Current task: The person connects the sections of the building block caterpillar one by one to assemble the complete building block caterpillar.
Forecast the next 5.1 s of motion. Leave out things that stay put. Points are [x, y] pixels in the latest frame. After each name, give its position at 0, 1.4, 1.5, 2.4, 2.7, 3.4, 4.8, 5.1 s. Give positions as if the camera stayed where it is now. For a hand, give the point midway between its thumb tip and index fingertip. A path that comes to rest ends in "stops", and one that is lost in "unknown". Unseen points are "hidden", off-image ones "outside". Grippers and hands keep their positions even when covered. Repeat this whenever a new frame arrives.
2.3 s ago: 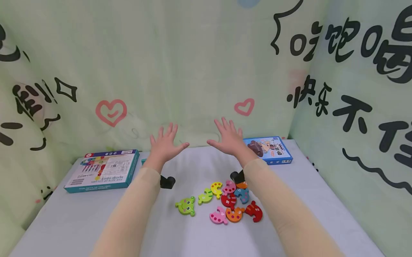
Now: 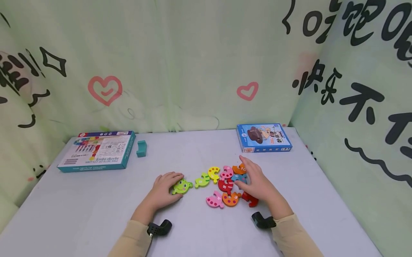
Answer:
green caterpillar head block: [182, 187] [185, 181] [185, 181] [185, 178] stops
red caterpillar block numbered 2: [250, 199] [250, 199] [250, 199] [250, 196] [253, 196] [253, 197] [187, 189] [186, 189]
right hand: [241, 168] [249, 166] [249, 166] [253, 192] [253, 194] [253, 195] [192, 185] [191, 185]

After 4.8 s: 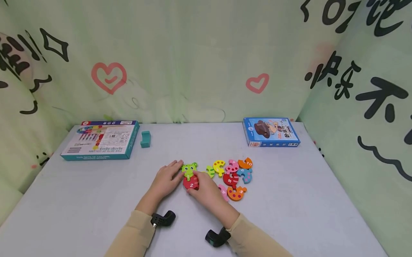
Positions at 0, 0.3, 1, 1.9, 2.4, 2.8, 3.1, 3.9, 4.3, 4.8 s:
orange dotted caterpillar block: [236, 193] [236, 193] [236, 193] [236, 193] [236, 193] [236, 193] [236, 193] [238, 193] [240, 193] [208, 189]
right hand: [196, 179] [195, 179] [197, 180] [198, 181] [207, 173] [239, 183] [242, 190] [243, 191] [243, 191] [211, 186]

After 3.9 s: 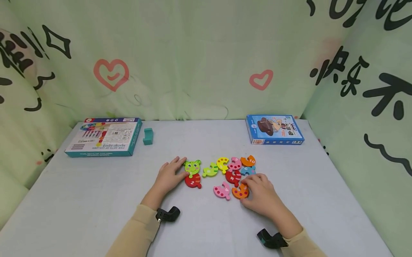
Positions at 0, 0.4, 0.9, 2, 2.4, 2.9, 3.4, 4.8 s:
orange dotted caterpillar block: [241, 191] [243, 191] [210, 186] [200, 186] stops
pink dotted caterpillar block: [222, 191] [222, 191] hidden hidden hidden hidden hidden [237, 187]
green striped caterpillar block: [210, 171] [210, 171] [210, 171] [210, 171] [210, 171] [213, 165] [227, 165] [227, 167]
blue caterpillar block: [248, 171] [248, 171] [248, 171] [248, 171] [248, 171] [248, 171] [256, 171] [260, 169]
yellow dotted caterpillar block: [223, 163] [223, 163] [223, 163] [223, 163] [223, 163] [223, 163] [230, 158] [234, 156]
small pink dotted caterpillar block: [234, 163] [234, 163] [234, 163] [234, 163] [234, 163] [234, 163] [240, 162] [246, 158]
red striped caterpillar block: [233, 176] [233, 176] [233, 176] [233, 176] [233, 176] [233, 176] [244, 177] [251, 176]
small orange caterpillar tail block: [248, 161] [248, 161] [248, 161] [248, 161] [248, 161] [248, 161] [253, 159] [260, 158]
right hand: [246, 189] [246, 189] [214, 184] [204, 186] [204, 186] [205, 178] [215, 179] [242, 184]

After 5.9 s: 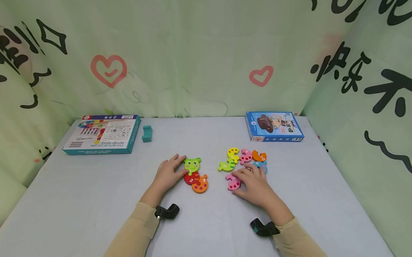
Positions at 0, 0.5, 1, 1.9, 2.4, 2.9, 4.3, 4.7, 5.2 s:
pink dotted caterpillar block: [233, 182] [214, 177] [209, 177] stops
right hand: [237, 181] [219, 175] [213, 175] [228, 168] [249, 159] [239, 164] [230, 166] [229, 167] [223, 166]

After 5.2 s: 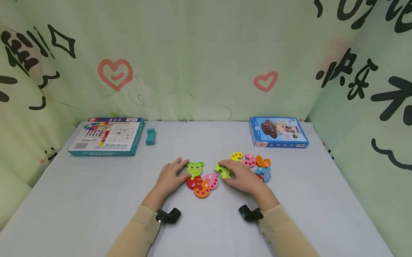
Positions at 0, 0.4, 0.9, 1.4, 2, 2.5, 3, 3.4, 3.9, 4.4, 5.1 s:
right hand: [226, 170] [222, 173] [222, 174] [251, 159] [268, 161] [268, 163] [268, 164] [267, 165] [267, 168] [266, 174] [265, 174]

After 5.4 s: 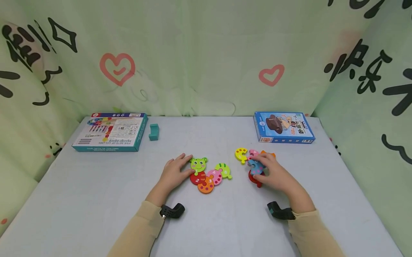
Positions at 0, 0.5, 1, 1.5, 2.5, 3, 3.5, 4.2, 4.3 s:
blue caterpillar block: [256, 167] [241, 173] [236, 175] [233, 178] stops
right hand: [257, 166] [240, 171] [236, 173] [233, 175] [234, 177] [235, 176] [261, 161] [252, 158] [248, 156]

